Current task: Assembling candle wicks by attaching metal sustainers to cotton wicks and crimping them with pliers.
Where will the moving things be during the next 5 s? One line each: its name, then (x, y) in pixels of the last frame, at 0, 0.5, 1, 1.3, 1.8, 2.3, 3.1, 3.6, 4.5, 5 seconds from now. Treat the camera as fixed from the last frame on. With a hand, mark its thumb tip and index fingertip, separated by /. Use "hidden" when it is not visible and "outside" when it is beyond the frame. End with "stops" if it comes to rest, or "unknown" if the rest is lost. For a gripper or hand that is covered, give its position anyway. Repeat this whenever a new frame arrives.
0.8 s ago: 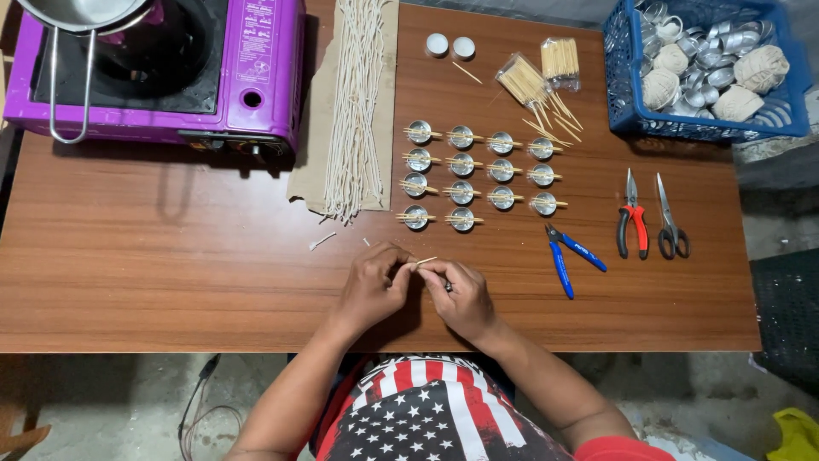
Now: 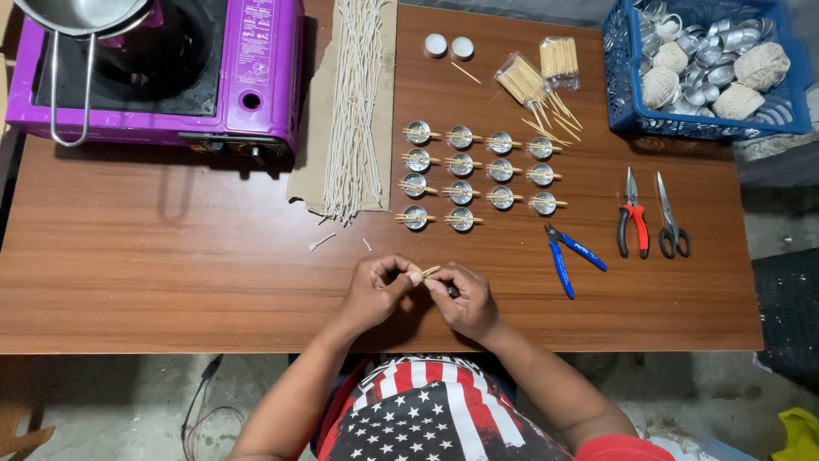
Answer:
small bunch of wooden toothpicks: (429, 271) (428, 292) (420, 290) (414, 277) (422, 255) (427, 263) (427, 314) (417, 289) (433, 265) (438, 273)
left hand: (419, 277)/(422, 277) (416, 296)/(418, 297) (413, 293)/(410, 293) (411, 282)/(410, 280) (409, 261)/(411, 259) (421, 270)/(423, 267) (411, 313)/(411, 313) (410, 297)/(400, 300) (421, 269)/(424, 267) (428, 278)/(430, 273)
right hand: (427, 280)/(428, 278) (430, 286)/(424, 284) (420, 284)/(429, 281) (419, 271)/(428, 277) (421, 265)/(419, 264) (425, 274)/(424, 273) (424, 306)/(428, 302) (423, 282)/(431, 288) (436, 275)/(432, 271) (439, 284)/(437, 278)

